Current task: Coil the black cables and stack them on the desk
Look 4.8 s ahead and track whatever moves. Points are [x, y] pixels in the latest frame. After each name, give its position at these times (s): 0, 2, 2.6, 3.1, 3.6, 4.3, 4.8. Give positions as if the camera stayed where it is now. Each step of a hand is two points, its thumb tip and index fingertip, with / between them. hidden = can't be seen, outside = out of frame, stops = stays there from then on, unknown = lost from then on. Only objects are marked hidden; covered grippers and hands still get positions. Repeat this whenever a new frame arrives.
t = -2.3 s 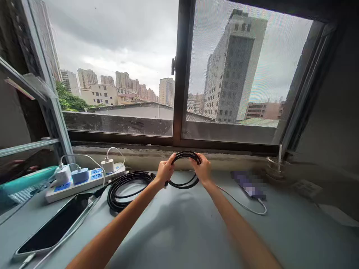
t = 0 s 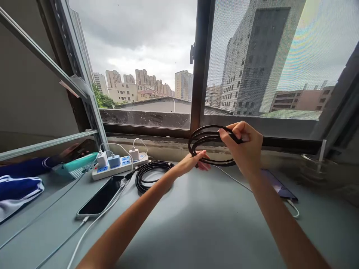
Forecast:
black HDMI cable: [154, 176] hidden [147, 142] [170, 140] [188, 163] [200, 144] [226, 137]
right hand: [222, 130]/[238, 141] [211, 169]/[213, 166] [211, 168]/[212, 167] [199, 139]/[189, 149] [179, 179]/[173, 149] [242, 122]/[222, 120] [281, 102]/[264, 89]

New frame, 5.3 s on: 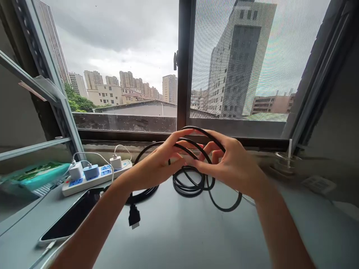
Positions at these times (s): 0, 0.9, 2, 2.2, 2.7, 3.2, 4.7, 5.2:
black HDMI cable: [185, 166] [192, 155] [207, 146] [190, 138] [189, 155] [192, 156] [187, 159] [188, 162]
left hand: [188, 164]/[197, 129] [174, 135]/[160, 164] unknown
right hand: [191, 163]/[192, 134] [203, 137]/[205, 119] [221, 140]/[215, 116] [207, 130]/[206, 118] [197, 139]/[196, 130] [197, 139]/[202, 124] [194, 146]/[206, 162] [192, 144]/[202, 166]

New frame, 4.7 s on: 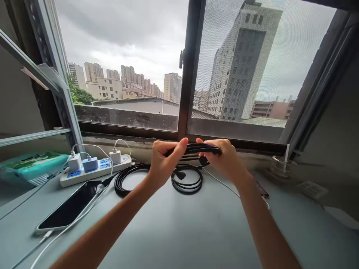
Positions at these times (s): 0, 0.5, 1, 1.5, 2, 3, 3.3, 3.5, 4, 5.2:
black HDMI cable: [190, 155] [192, 158] [186, 151] [189, 147] [199, 149] [203, 173] [195, 173] [192, 171] [191, 179] [190, 178]
left hand: [188, 139]/[166, 164] [176, 134]/[161, 166] [161, 125]/[151, 157] [164, 125]/[156, 149] [179, 132]/[170, 156] [190, 158]/[188, 163] [188, 171]/[187, 165] [183, 172]/[179, 163] [185, 179]/[183, 165] [156, 167]/[154, 161]
right hand: [197, 143]/[207, 160] [196, 141]/[204, 164] [193, 145]/[194, 156] [196, 137]/[203, 147] [201, 140]/[218, 156] [197, 160]/[194, 156] [198, 162]/[198, 156] [196, 162]/[197, 158] [195, 167]/[195, 165] [204, 163]/[205, 161]

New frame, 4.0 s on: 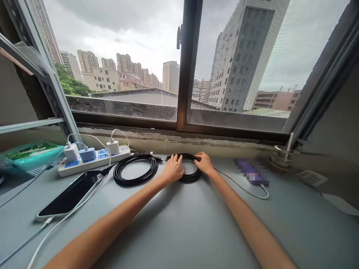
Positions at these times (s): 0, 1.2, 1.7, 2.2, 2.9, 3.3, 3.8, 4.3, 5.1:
black HDMI cable: [136, 170] [137, 169] [134, 132] [190, 157] [222, 174] [225, 123] [215, 139] hidden hidden
left hand: [183, 169]/[181, 155] [154, 157]/[152, 152] [135, 118]/[129, 114] [199, 136]/[191, 138] [213, 155]/[209, 144] [151, 112]/[144, 108] [185, 114]/[185, 115] [201, 138]/[197, 116] [188, 131]/[165, 147]
right hand: [193, 157]/[194, 155] [203, 153]/[204, 151] [201, 150]/[201, 151] unknown

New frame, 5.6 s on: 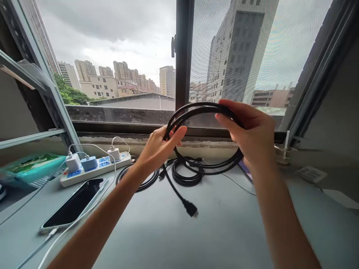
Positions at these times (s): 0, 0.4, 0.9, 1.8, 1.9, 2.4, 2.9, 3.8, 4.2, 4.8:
black HDMI cable: [205, 139] [193, 149] [213, 142] [207, 138] [203, 138] [198, 126] [192, 139] [193, 150] [191, 151] [184, 148]
left hand: [188, 128]/[183, 141] [180, 129]/[164, 146] [193, 133]/[189, 151] [211, 159]/[219, 193] [210, 155]/[221, 181] [180, 136]/[183, 139] [179, 129]/[182, 139] [175, 130]/[179, 142] [178, 126]/[169, 146] [173, 124]/[158, 142]
right hand: [215, 117]/[214, 104] [203, 130]/[208, 110] [222, 121]/[219, 102] [212, 128]/[209, 103] [209, 133]/[207, 108] [211, 128]/[215, 116] [200, 129]/[206, 113] [201, 128]/[198, 125] [198, 129]/[198, 122] [191, 137]/[200, 145]

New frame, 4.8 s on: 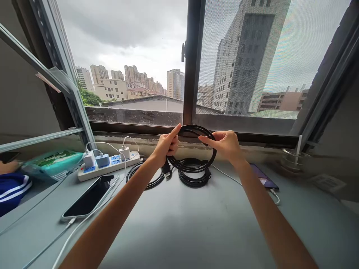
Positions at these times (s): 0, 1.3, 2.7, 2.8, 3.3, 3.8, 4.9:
black HDMI cable: [192, 149] [204, 146] [196, 169] stops
black HDMI cable: [146, 174] [146, 174] [146, 174] [146, 174] [146, 174] hidden [160, 150]
left hand: [183, 124]/[168, 142] [197, 144]/[194, 151] [182, 167]/[183, 159] [183, 167]/[182, 158] [182, 164]/[180, 160] unknown
right hand: [200, 138]/[208, 146] [214, 125]/[219, 123] [203, 160]/[203, 157] [203, 160]/[204, 157] [207, 158]/[208, 157] [211, 157]/[211, 157] [213, 152]/[209, 152]

